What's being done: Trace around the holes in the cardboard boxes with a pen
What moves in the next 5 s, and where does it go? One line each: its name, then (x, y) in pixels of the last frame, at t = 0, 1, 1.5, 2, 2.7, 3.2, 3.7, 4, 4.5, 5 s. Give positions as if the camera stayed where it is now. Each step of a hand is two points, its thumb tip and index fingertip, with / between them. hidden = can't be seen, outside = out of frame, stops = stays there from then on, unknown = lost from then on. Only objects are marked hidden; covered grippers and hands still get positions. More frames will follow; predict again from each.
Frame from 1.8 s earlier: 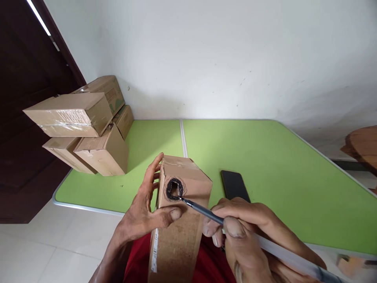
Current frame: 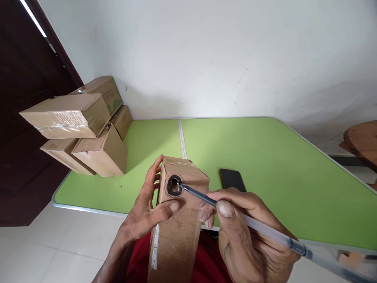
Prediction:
black and clear pen: (256, 225) (257, 233) (250, 234) (253, 234) (248, 238) (247, 238) (250, 240) (240, 235) (238, 226) (252, 226)
right hand: (216, 201)/(208, 195) (222, 212)/(205, 195) (209, 210)/(204, 202) (214, 210)/(205, 201) (207, 217)/(198, 205) (206, 217)/(198, 210) (210, 218)/(200, 208) (202, 210)/(197, 203) (197, 203)/(193, 192) (212, 202)/(211, 189)

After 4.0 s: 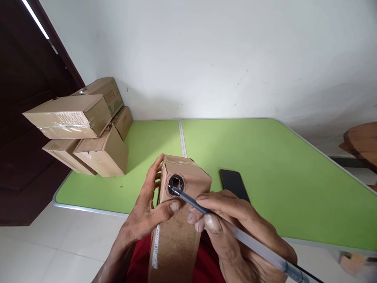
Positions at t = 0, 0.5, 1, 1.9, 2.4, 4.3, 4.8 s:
narrow cardboard box with round hole: (179, 218) (179, 217) (180, 218) (159, 212) (164, 209) hidden hidden
black and clear pen: (239, 233) (235, 225) (250, 225) (293, 155) (199, 167) hidden hidden
black smartphone: (234, 186) (234, 186) (234, 186) (234, 186) (234, 186) hidden (182, 206)
left hand: (178, 200)/(163, 155) (180, 200)/(163, 156) (178, 199)/(162, 156) (157, 188)/(142, 160) (161, 183)/(150, 164) unknown
right hand: (202, 210)/(198, 202) (198, 203)/(194, 192) (212, 202)/(211, 190) (234, 136)/(225, 128) (191, 166)/(190, 160) unknown

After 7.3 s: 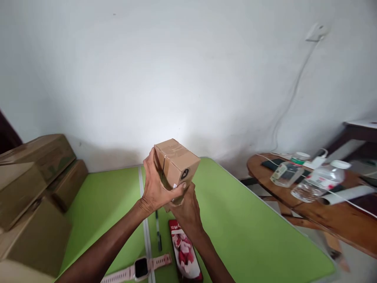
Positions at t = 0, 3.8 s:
taped cardboard box with torn corner: (18, 193) (112, 272)
left hand: (184, 183)/(154, 147) outside/(32, 260)
right hand: (170, 192)/(182, 183) (177, 257)/(155, 223)

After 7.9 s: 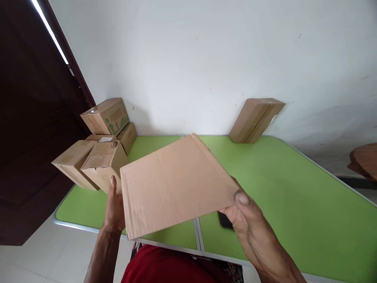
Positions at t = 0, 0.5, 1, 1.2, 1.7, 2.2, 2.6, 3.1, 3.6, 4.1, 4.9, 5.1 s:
taped cardboard box with torn corner: (177, 186) (200, 198) (203, 198) (190, 180) (194, 187) (183, 180) (186, 173) (190, 178) (183, 195) (173, 200) (187, 235) (184, 235)
left hand: (119, 174)/(134, 172) (144, 177)/(154, 170) (149, 176)/(159, 164) (150, 168)/(158, 165) (151, 173)/(158, 162) (139, 168)/(146, 157) (133, 172)/(139, 154) (153, 187)/(146, 155) (161, 187)/(152, 162) (150, 181)/(145, 165) (173, 206)/(165, 184) (169, 204)/(162, 184)
right hand: (226, 186)/(205, 171) (250, 178)/(225, 179) (231, 188)/(211, 188) (227, 184)/(206, 192) (238, 182)/(222, 186) (238, 188)/(207, 182) (232, 185)/(215, 177) (234, 186)/(219, 180) (220, 194)/(207, 193) (209, 207)/(202, 198) (197, 221)/(198, 186) (185, 203)/(190, 176)

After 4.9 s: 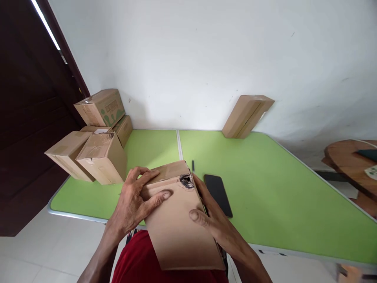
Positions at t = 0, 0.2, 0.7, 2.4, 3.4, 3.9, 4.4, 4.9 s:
black and clear pen: (193, 167) (193, 167) (193, 167) (193, 167) (193, 167) (193, 167) (192, 172) (231, 148)
taped cardboard box with torn corner: (180, 218) (177, 217) (173, 225) (190, 225) (136, 194) (116, 183) (131, 182) (140, 181)
left hand: (168, 192)/(161, 173) (164, 190)/(158, 173) (165, 193)/(157, 181) (194, 229)/(182, 188) unknown
right hand: (190, 205)/(191, 175) (179, 189)/(185, 166) (169, 204)/(184, 171) (203, 201)/(203, 172) (207, 168)/(202, 161) (200, 185)/(199, 186) (195, 172)/(187, 174) (221, 150)/(220, 153)

